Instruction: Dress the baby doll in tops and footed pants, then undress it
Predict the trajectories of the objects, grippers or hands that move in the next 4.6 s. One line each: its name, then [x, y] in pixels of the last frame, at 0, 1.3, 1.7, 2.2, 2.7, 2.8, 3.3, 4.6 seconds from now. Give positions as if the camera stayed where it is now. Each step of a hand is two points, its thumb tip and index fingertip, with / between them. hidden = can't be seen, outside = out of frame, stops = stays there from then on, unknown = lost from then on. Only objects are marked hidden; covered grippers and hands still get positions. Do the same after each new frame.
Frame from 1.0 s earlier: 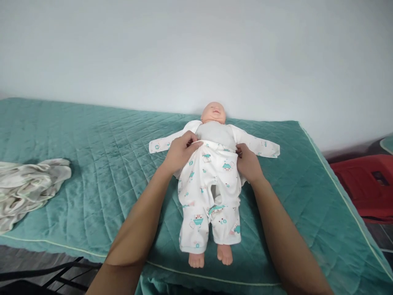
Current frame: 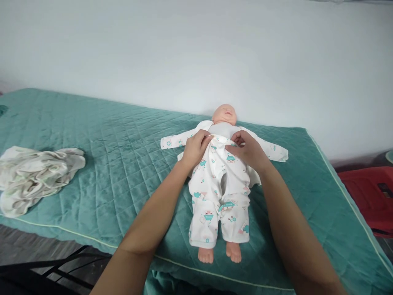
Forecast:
left hand: [212, 137]/[210, 139] [208, 139]/[207, 143] [202, 139]/[200, 142] [201, 152]/[203, 151] [200, 141]/[201, 144] [201, 143]/[203, 145] [201, 158]/[206, 150] [209, 153]/[211, 149]
right hand: [227, 148]/[233, 143] [243, 139]/[242, 138] [245, 149]/[244, 144] [245, 149]/[244, 150] [242, 154]/[242, 153] [242, 154]/[243, 155] [241, 159]/[238, 157] [243, 156]/[238, 151]

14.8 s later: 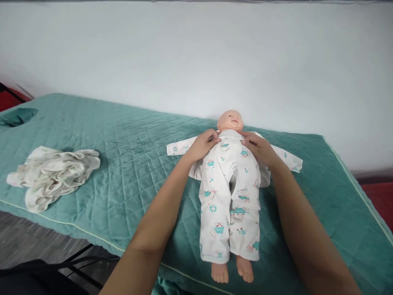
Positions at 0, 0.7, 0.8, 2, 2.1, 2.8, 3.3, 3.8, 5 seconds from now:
white patterned baby pants: [230, 190] [230, 185] [230, 183] [235, 203] [235, 203] [235, 204] [234, 195] [235, 196] [229, 190]
left hand: [220, 138]/[216, 141] [213, 138]/[220, 135] [209, 145]/[214, 137] [193, 216]/[200, 206] [201, 241]/[209, 228] [205, 268]/[208, 268] [236, 263]/[240, 255] [240, 257]/[244, 254] [199, 200]/[205, 190]
right hand: [241, 141]/[244, 148] [248, 140]/[242, 137] [261, 151]/[253, 141] unknown

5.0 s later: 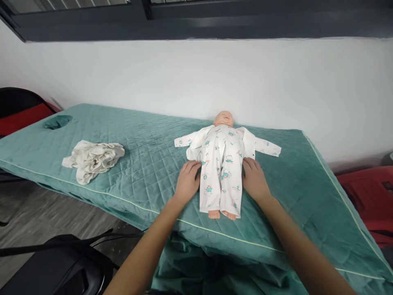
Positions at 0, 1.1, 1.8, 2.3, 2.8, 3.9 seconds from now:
white patterned baby pants: [222, 170] [227, 164] [225, 162] [224, 167] [221, 172] [221, 172]
left hand: [199, 174]/[203, 167] [220, 161]/[223, 153] [217, 158]/[220, 154] [210, 167]/[214, 164] [199, 170]/[207, 171] [189, 159]/[189, 160]
right hand: [244, 172]/[240, 163] [239, 169]/[235, 160] [233, 176]/[228, 177] [240, 174]/[237, 176] [248, 178]/[243, 184] [261, 168]/[264, 172]

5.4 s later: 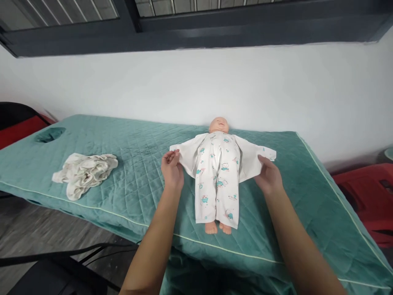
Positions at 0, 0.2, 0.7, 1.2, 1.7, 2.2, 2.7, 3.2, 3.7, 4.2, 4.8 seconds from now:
left hand: [180, 154]/[174, 153] [209, 165]/[208, 167] [210, 132]/[210, 129] [214, 133]/[215, 135] [210, 126]/[210, 128] [217, 132]/[218, 133] [217, 132]/[217, 133] [217, 133]/[219, 131] [215, 136]/[220, 133] stops
right hand: [256, 157]/[255, 152] [235, 165]/[234, 159] [225, 133]/[226, 135] [223, 135]/[225, 138] [223, 133]/[223, 134] [220, 132]/[218, 131] [218, 135]/[219, 134] [216, 138]/[218, 135] [217, 139]/[219, 134] [217, 138]/[219, 133] [219, 136]/[217, 137]

